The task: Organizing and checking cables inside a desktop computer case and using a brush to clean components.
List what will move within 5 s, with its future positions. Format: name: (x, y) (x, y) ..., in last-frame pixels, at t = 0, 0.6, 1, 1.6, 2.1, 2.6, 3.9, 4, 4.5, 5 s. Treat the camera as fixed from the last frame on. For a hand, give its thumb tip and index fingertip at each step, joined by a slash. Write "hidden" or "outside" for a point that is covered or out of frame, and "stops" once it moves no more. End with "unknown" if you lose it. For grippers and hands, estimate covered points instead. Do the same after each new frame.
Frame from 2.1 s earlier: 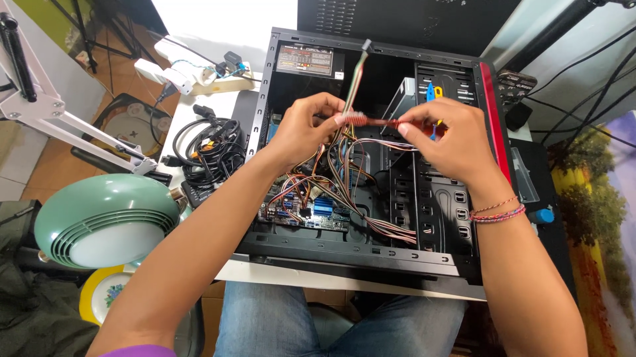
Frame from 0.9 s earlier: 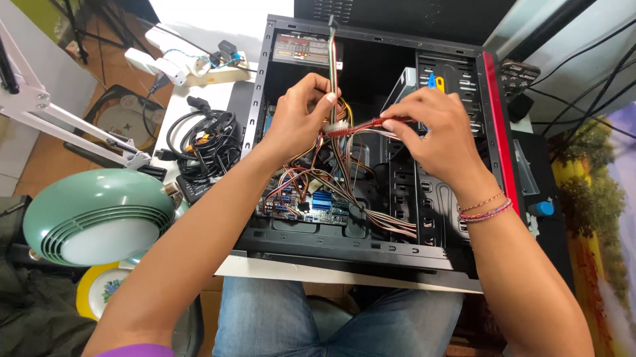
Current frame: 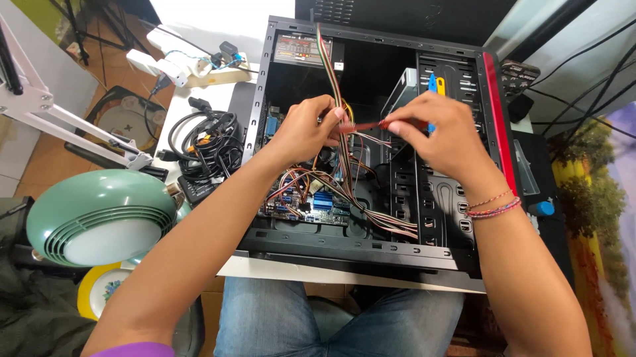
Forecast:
red toothbrush: (380, 124) (378, 141) (383, 128) (382, 153) (383, 148) (384, 148) (382, 160) (382, 152) (376, 157) (378, 168)
left hand: (343, 107)/(342, 123) (344, 109)/(337, 117) (348, 114)/(343, 124) (343, 115)/(333, 124) (339, 115)/(331, 123) (338, 115)/(330, 123) (344, 125)/(332, 136) (342, 126)/(333, 136) stops
right hand: (392, 127)/(389, 119) (390, 141)/(387, 133) (395, 132)/(394, 122) (394, 154)/(391, 145) (394, 147)/(393, 141) (393, 149)/(393, 142) (393, 157)/(395, 152) (391, 150)/(395, 147) (382, 156)/(388, 154) (384, 163)/(391, 161)

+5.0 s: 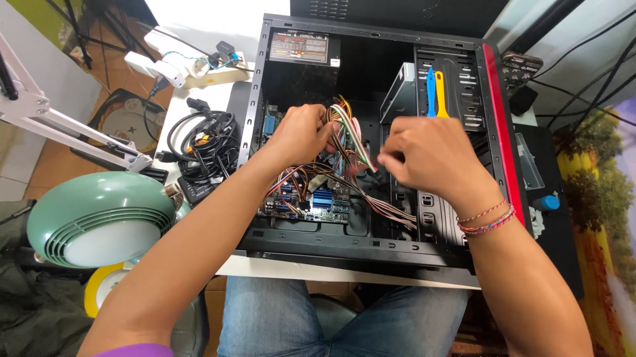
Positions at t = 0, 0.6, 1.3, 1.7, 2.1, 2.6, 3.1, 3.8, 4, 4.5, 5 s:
red toothbrush: (376, 164) (376, 149) (376, 153) (377, 163) (376, 137) (376, 142) (382, 152) (460, 98) (460, 99) (465, 115) (465, 115)
bundle of multicolored computer wires: (344, 129) (341, 128) (341, 130) (338, 129) (337, 130) (333, 132) (331, 131) (345, 120) (347, 119) (351, 125) (355, 124)
left hand: (337, 125)/(328, 134) (337, 121)/(326, 131) (336, 123)/(327, 133) (333, 123)/(327, 131) (329, 121)/(325, 124) (335, 117)/(327, 120) (337, 113)/(320, 123) (348, 111)/(348, 133) (348, 108)/(346, 132) (364, 118)/(363, 134) (373, 127)/(364, 128)
right hand: (382, 159)/(388, 157) (381, 147)/(390, 142) (380, 151)/(393, 147) (387, 158)/(396, 154) (383, 135)/(396, 138) (382, 142)/(393, 143) (391, 150)/(403, 149) (464, 110)/(466, 106) (459, 111)/(466, 108) (363, 136)/(362, 90) (371, 129)/(378, 113)

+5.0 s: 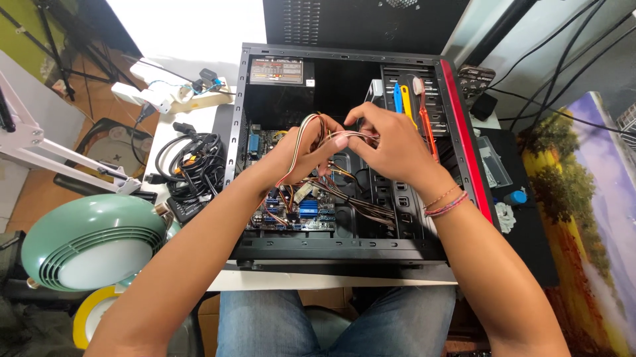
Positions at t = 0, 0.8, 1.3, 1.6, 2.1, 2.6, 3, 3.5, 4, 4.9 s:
bundle of multicolored computer wires: (330, 136) (316, 151) (309, 153) (299, 153) (328, 162) (319, 164) (319, 168) (319, 170) (320, 172) (319, 178)
left hand: (346, 138)/(339, 139) (329, 163)/(319, 156) (321, 164)/(311, 151) (315, 164)/(304, 158) (324, 166)/(315, 153) (318, 166)/(309, 154) (318, 172)/(308, 159) (318, 173)/(310, 162) (318, 175)/(309, 162) (317, 181)/(309, 168)
right hand: (345, 140)/(350, 125) (306, 210)/(283, 193) (307, 221)/(296, 212) (302, 224)/(294, 211) (311, 238)/(305, 219) (314, 229)/(308, 224) (317, 231)/(312, 225) (319, 235)/(308, 224) (319, 238)/(305, 226) (322, 243)/(307, 231)

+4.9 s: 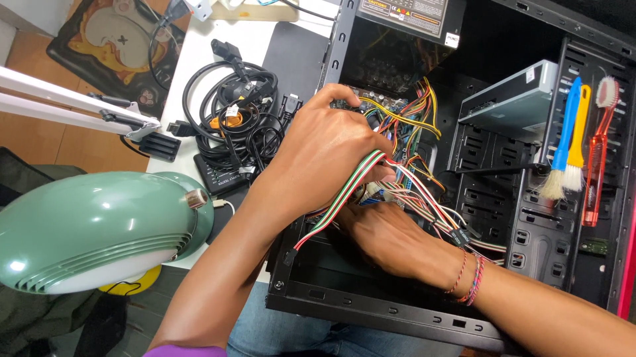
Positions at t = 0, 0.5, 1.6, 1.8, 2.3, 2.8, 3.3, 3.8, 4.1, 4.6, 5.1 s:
bundle of multicolored computer wires: (386, 162) (385, 163) (382, 160) (385, 162) (384, 161) (407, 193) (420, 193) (432, 194) (421, 177) (432, 164) (444, 162)
left hand: (396, 186)/(385, 156) (396, 184)/(383, 158) (400, 187)/(383, 159) (399, 185)/(379, 157) (405, 183)/(377, 148) (403, 175)/(385, 130) (387, 213)/(330, 174) (426, 140)/(394, 200) (378, 42)/(399, 129) (412, 57)/(417, 137) (470, 184)/(471, 167)
right hand: (358, 233)/(342, 211) (359, 232)/(338, 212) (373, 257)/(375, 240) (410, 252)/(407, 236) (401, 219)/(411, 200) (420, 230)/(439, 234) (424, 219)/(439, 220) (426, 238)/(442, 216) (415, 220)/(431, 183) (453, 174)/(450, 159) (424, 170)/(420, 146)

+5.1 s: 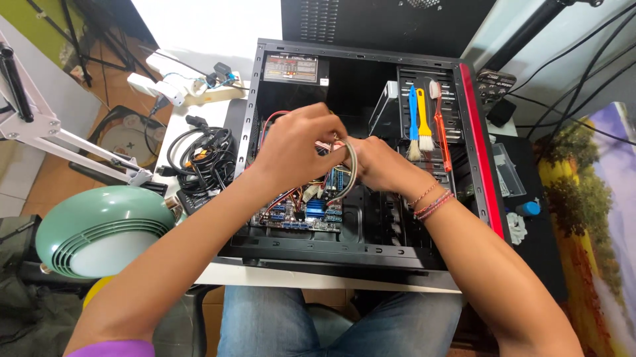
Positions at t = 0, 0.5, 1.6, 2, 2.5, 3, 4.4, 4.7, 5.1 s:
red toothbrush: (440, 125) (440, 125) (438, 119) (446, 91) (392, 108) (375, 124) stops
bundle of multicolored computer wires: (343, 149) (335, 146) (336, 169) (332, 170) (318, 170) stops
left hand: (344, 147)/(341, 136) (331, 134)/(331, 144) (351, 141)/(357, 148) (354, 151)/(350, 145) (341, 137)/(344, 143) (347, 147)/(340, 145) (337, 145)/(341, 143) stops
right hand: (345, 166)/(338, 151) (349, 132)/(349, 134) (431, 95)/(442, 97) (441, 99)/(466, 90) (384, 113)/(388, 116) (377, 132)/(380, 118) (380, 139)/(385, 123) (376, 139)/(384, 126) (377, 135)/(383, 121)

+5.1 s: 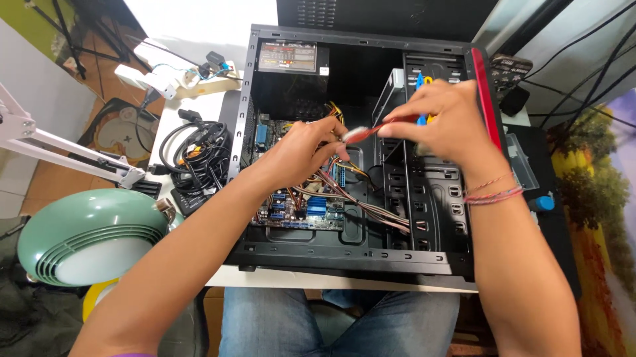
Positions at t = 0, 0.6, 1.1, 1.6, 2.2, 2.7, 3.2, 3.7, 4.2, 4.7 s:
left hand: (339, 147)/(343, 140) (342, 143)/(344, 141) (340, 138)/(344, 141) (337, 135)/(343, 145) (336, 133)/(341, 148) (332, 135)/(344, 149) (337, 133)/(347, 149) stops

